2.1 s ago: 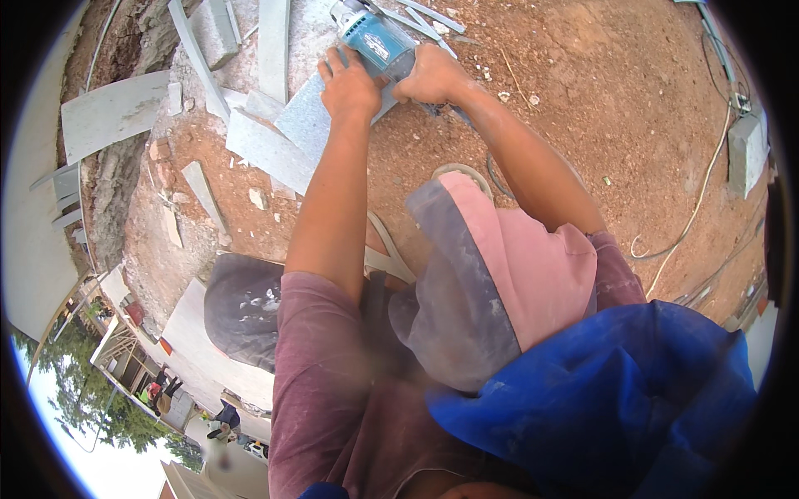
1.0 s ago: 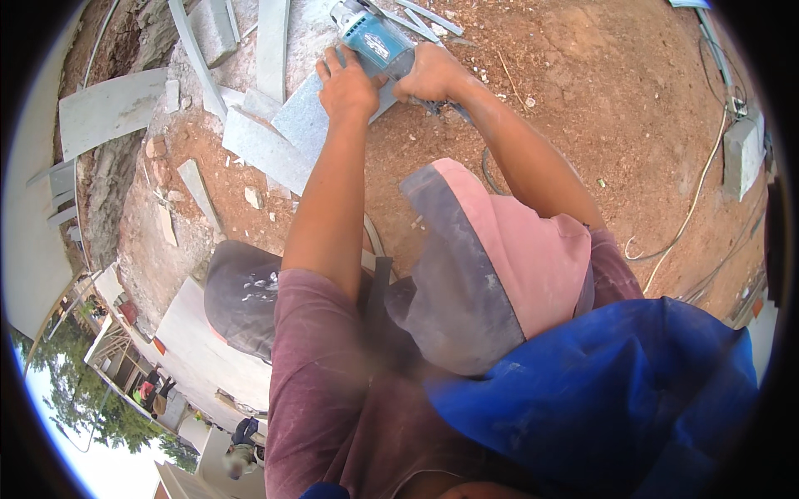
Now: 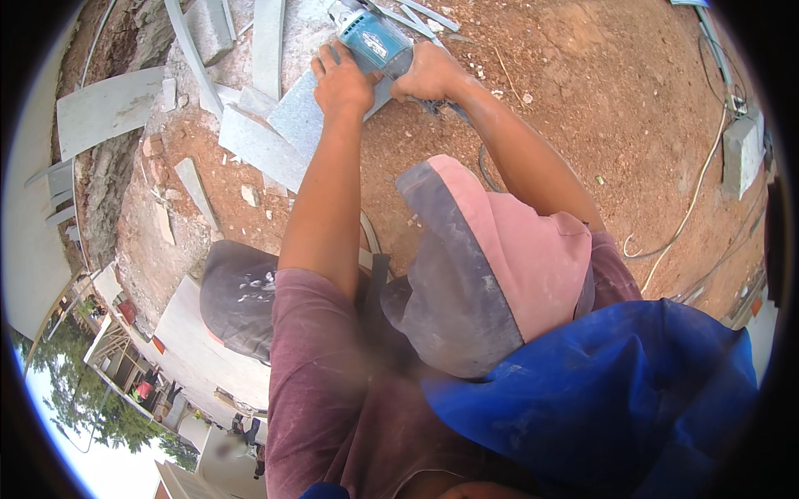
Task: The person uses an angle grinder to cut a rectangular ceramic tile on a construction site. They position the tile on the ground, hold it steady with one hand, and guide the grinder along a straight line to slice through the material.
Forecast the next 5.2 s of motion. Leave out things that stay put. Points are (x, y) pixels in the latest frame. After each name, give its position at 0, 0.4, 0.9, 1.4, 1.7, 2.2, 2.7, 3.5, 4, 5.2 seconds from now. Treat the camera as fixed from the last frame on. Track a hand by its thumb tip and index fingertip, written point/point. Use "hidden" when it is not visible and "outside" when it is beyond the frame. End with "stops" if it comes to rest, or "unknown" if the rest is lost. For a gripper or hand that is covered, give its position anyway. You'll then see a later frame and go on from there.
teal angle grinder: (375, 41) (372, 39) (376, 41) (378, 45) (372, 39) (376, 44) (379, 47) (380, 48) (382, 51) (388, 52)
right hand: (405, 94)/(418, 83) (401, 91)/(414, 80) (405, 95)/(416, 86) (406, 97)/(420, 87) (400, 88)/(415, 80) (404, 95)/(418, 83) (407, 99)/(422, 91) (407, 101)/(423, 95) (410, 105)/(424, 96) (415, 109)/(432, 98)

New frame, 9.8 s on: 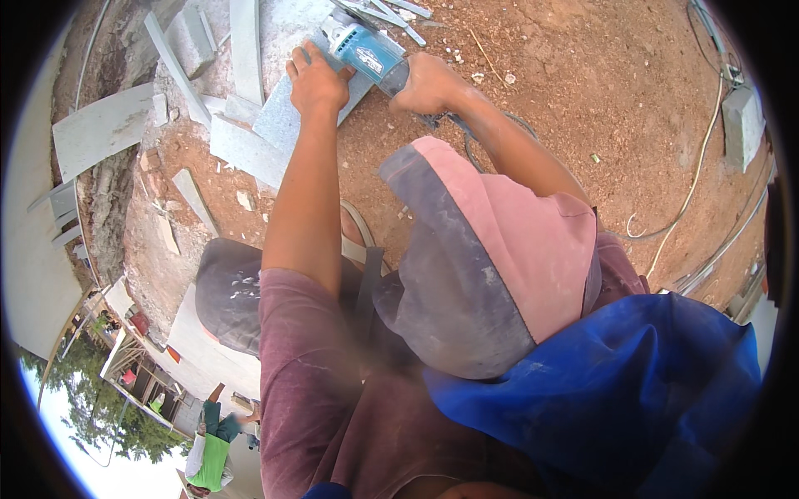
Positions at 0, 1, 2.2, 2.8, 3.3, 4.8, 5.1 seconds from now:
teal angle grinder: (370, 55) (376, 60) (377, 61) (381, 64) (380, 64) (385, 68) (390, 71)
right hand: (402, 106)/(416, 94) (407, 112)/(421, 99) (408, 114)/(422, 97) (411, 116)/(426, 102) (410, 115)/(427, 101) (416, 120)/(431, 106) (418, 122)/(434, 109)

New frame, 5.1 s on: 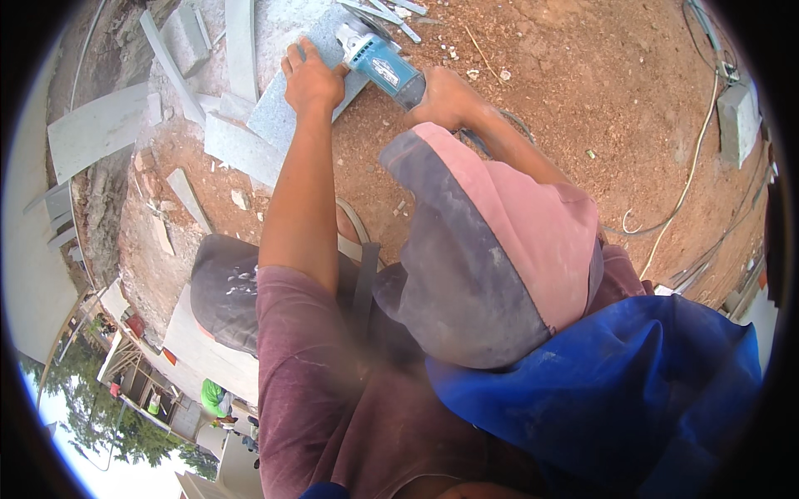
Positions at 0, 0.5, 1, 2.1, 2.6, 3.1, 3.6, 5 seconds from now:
teal angle grinder: (386, 67) (387, 70) (390, 70) (393, 75) (395, 77) (400, 78) (387, 63) (373, 68)
right hand: (414, 118)/(430, 105) (415, 120)/(433, 108) (419, 122)/(436, 109) (420, 126)/(437, 113) (422, 126)/(439, 114) (420, 133)/(435, 118) (409, 117)/(424, 94) (402, 118)/(422, 106)

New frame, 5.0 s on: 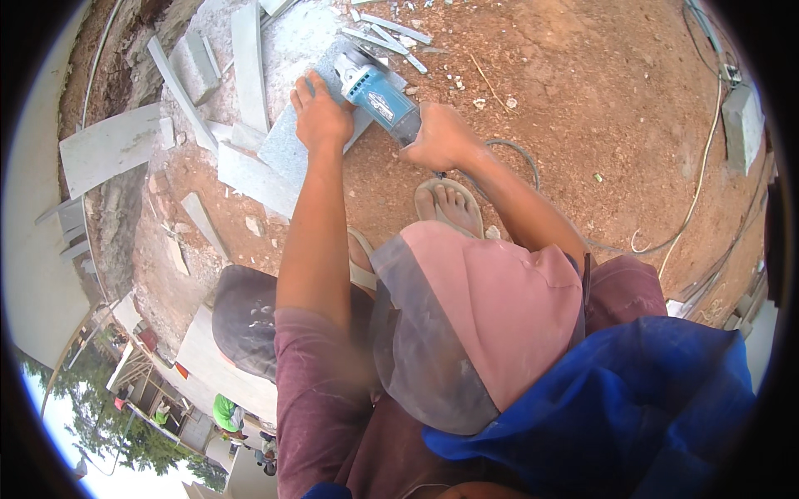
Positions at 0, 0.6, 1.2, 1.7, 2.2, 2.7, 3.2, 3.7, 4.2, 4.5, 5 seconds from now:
teal angle grinder: (381, 101) (403, 115) (363, 81) (367, 90) (439, 144) (511, 69) (501, 55) (483, 44) (486, 34) (481, 37) (478, 38)
left hand: (350, 103)/(309, 73) (354, 98)/(309, 71) (353, 101)/(313, 71) (350, 103)/(311, 73) (362, 96)/(316, 71) (444, 129)/(438, 107) (487, 147)/(489, 152) (450, 137)/(430, 121) (379, 129)/(310, 74) (383, 136)/(320, 66) (373, 132)/(324, 63)
right hand: (411, 152)/(431, 139) (431, 167)/(445, 153) (394, 134)/(414, 126) (400, 141)/(418, 131) (456, 197)/(473, 172) (487, 126)/(498, 117) (475, 103)/(488, 97) (468, 91)/(494, 81) (480, 74)/(519, 68) (475, 75)/(515, 67) (473, 78)/(511, 68)

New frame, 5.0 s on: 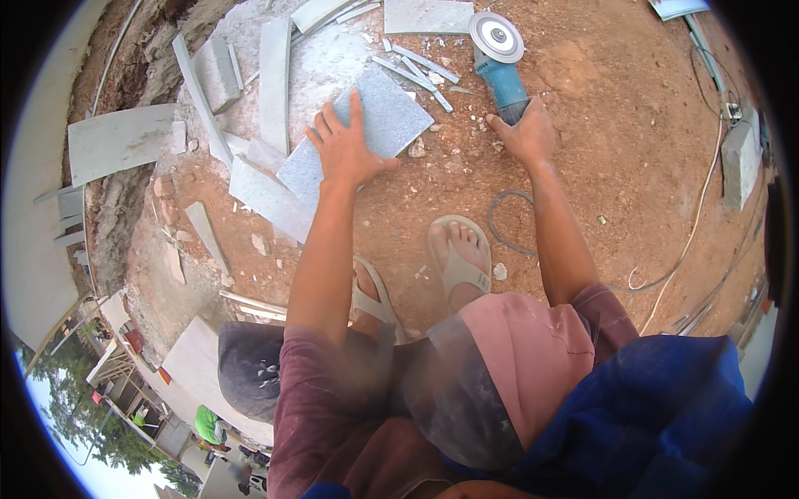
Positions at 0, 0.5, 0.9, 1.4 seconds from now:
blue-gray rectangular tile: (356, 137) (360, 132) (365, 155) (375, 153)
left hand: (393, 164)/(352, 91) (389, 163)/(347, 95) (399, 191)/(342, 124) (405, 197)/(376, 105)
right hand: (492, 119)/(528, 112) (492, 120)/(530, 111) (500, 123)/(541, 100) (431, 189)/(448, 117)

